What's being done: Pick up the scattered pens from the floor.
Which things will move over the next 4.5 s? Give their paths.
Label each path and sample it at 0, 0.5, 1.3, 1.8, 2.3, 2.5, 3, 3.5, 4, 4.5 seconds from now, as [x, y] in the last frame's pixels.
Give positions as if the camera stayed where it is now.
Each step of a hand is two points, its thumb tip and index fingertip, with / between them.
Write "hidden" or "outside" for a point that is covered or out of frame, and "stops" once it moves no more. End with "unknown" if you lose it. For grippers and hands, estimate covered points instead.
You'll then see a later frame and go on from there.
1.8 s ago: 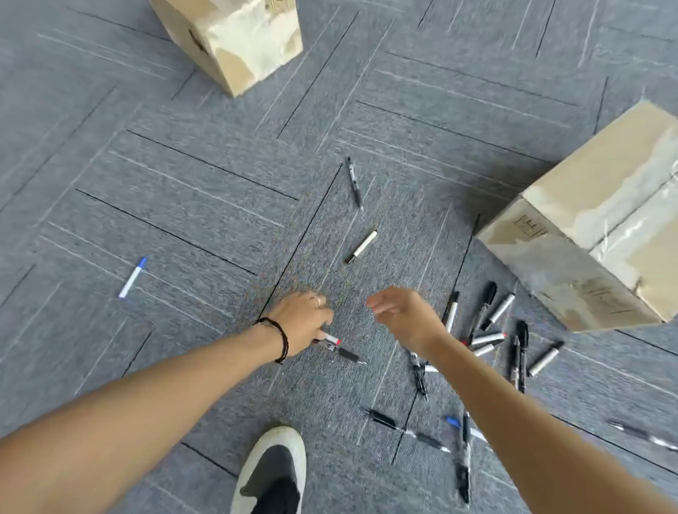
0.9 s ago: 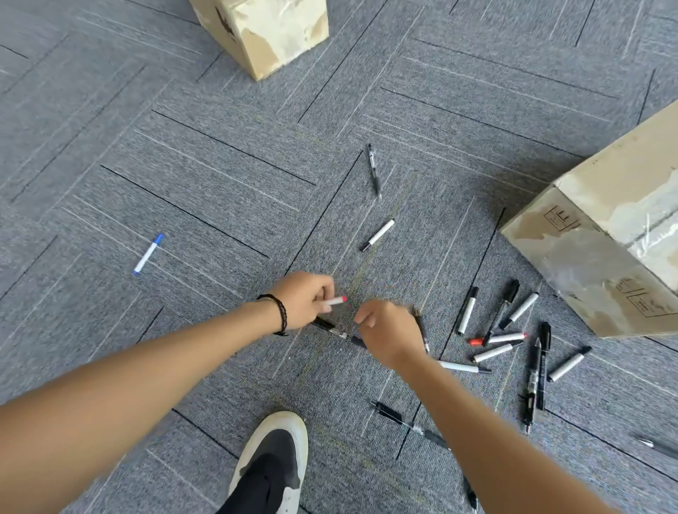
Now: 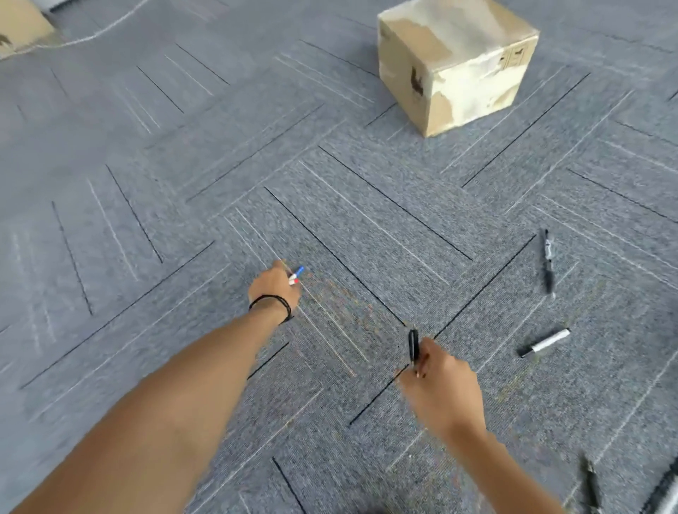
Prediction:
bunch of pens with red-capped markers: [291, 279] [334, 282] [539, 244] [606, 280] [589, 379] [585, 428] outside outside outside outside
bunch of black pens and white markers: [415, 352] [563, 318] outside outside outside outside outside outside outside outside
left hand: [293, 283]/[282, 276] [324, 288]/[327, 284] [560, 250]/[524, 260] [606, 291]/[586, 300] [609, 403]/[584, 407] [594, 450]/[581, 443] outside outside outside outside
right hand: [412, 376]/[412, 373] [533, 339]/[525, 342] [669, 367]/[672, 406] outside [641, 473]/outside [659, 482]/outside outside outside outside outside

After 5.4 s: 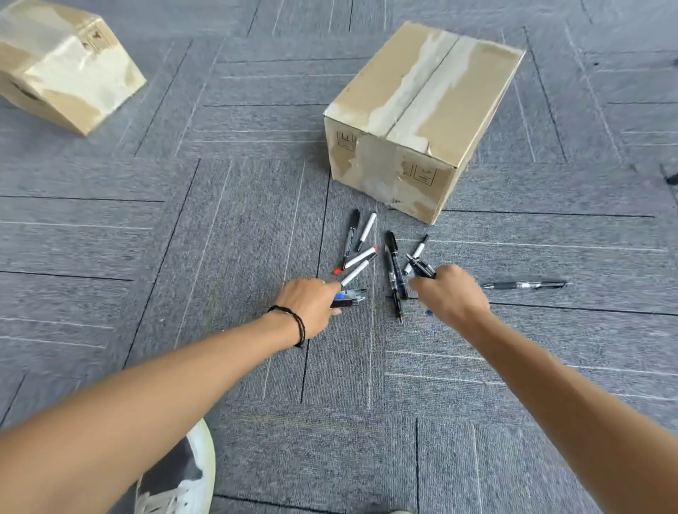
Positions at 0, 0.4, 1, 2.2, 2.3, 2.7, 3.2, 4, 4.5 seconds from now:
bunch of pens with red-capped markers: [343, 299] [302, 254] [311, 230] [419, 235] [460, 245] [543, 285] [544, 268] [339, 239] [348, 242]
bunch of black pens and white markers: [423, 270] [383, 215] [377, 198] [506, 231] [553, 248] [644, 311] [627, 298] [402, 241] [423, 242]
left hand: [340, 307]/[333, 293] [317, 263]/[314, 281] [327, 229]/[315, 241] [429, 255]/[419, 251] [471, 259]/[453, 260] [534, 294]/[523, 278] [542, 280]/[524, 279] [346, 269]/[336, 264] [350, 256]/[340, 255]
right hand: [419, 285]/[428, 301] [389, 233]/[395, 243] [375, 216]/[382, 222] [490, 242]/[494, 254] [528, 258]/[532, 267] [610, 317]/[623, 316] [580, 298]/[597, 306] [410, 261]/[412, 264] [415, 258]/[419, 264]

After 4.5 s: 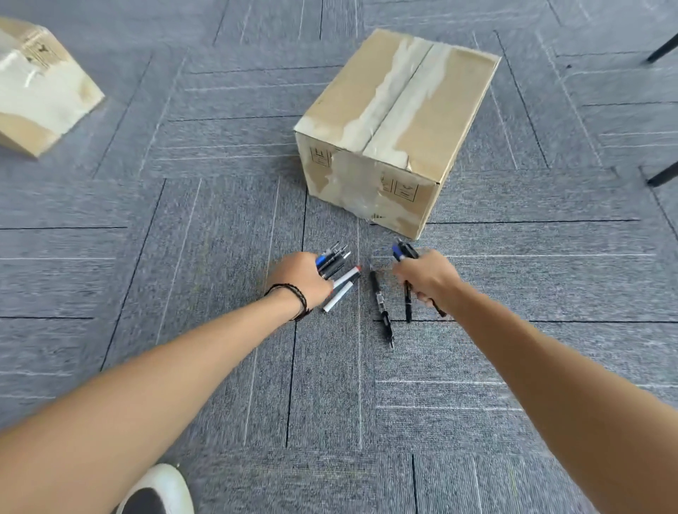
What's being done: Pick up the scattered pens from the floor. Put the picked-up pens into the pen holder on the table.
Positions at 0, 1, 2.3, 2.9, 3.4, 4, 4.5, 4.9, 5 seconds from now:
bunch of pens with red-capped markers: [328, 264] [328, 268] [199, 163] hidden hidden hidden hidden hidden hidden
bunch of black pens and white markers: [408, 260] [378, 277] [349, 118] hidden hidden hidden hidden hidden hidden
left hand: [331, 278]/[321, 278] [338, 291]/[324, 285] [246, 213]/[214, 187] unknown
right hand: [401, 277]/[405, 284] [384, 295]/[391, 295] [284, 144]/[298, 127] unknown

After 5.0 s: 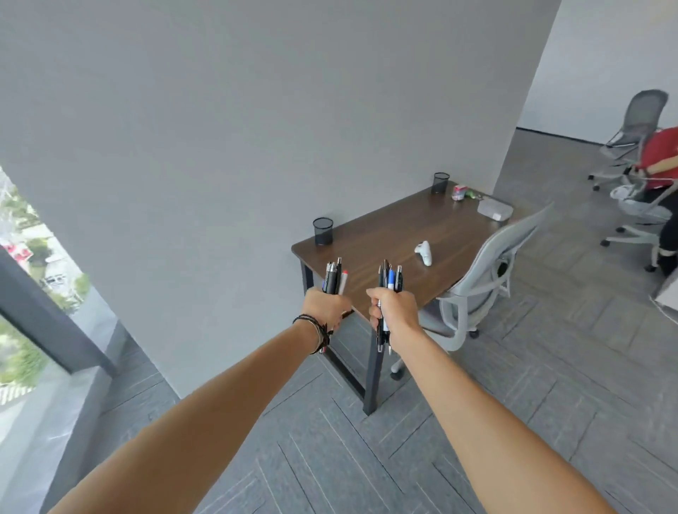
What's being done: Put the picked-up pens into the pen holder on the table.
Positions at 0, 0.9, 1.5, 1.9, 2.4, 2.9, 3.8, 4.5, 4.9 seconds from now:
bunch of pens with red-capped markers: [333, 284] [293, 183] [306, 198] [306, 212] [311, 214] [322, 208] [326, 218] stops
bunch of black pens and white markers: [388, 295] [333, 189] [336, 202] [336, 212] [339, 219] [335, 226] stops
left hand: [346, 308]/[338, 302] [303, 194]/[299, 192] [314, 206]/[311, 206] [314, 221]/[310, 218] [320, 221]/[317, 220] [330, 212]/[327, 217] [332, 220]/[327, 219] [324, 207]/[321, 207] [333, 172]/[333, 172]
right hand: [368, 297]/[374, 303] [322, 191]/[325, 192] [330, 197]/[330, 201] [333, 205]/[328, 211] [332, 216]/[334, 224] [339, 221]/[336, 222] [341, 222]/[333, 226] [345, 217]/[339, 218] [347, 180]/[343, 177]

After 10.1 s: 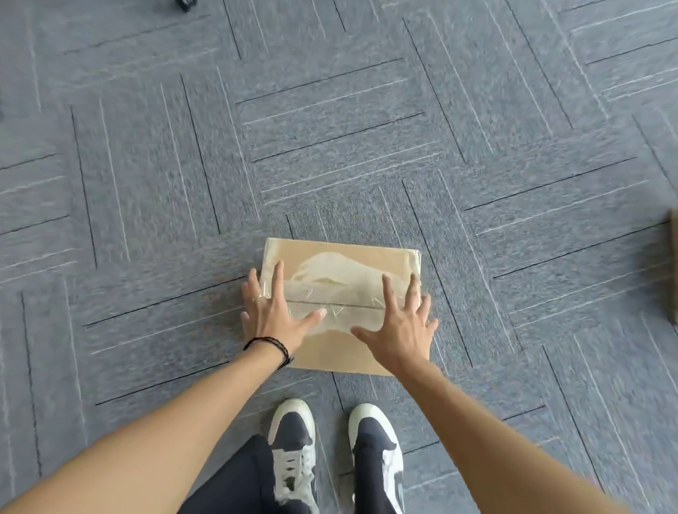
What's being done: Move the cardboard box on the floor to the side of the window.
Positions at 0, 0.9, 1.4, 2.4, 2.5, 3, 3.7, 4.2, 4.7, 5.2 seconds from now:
small taped cardboard box: [339, 305] [428, 282] hidden hidden hidden hidden hidden hidden hidden outside
left hand: [326, 313]/[280, 260] [426, 323]/[330, 146] unknown
right hand: [351, 327]/[387, 274] [476, 354]/[623, 204] unknown

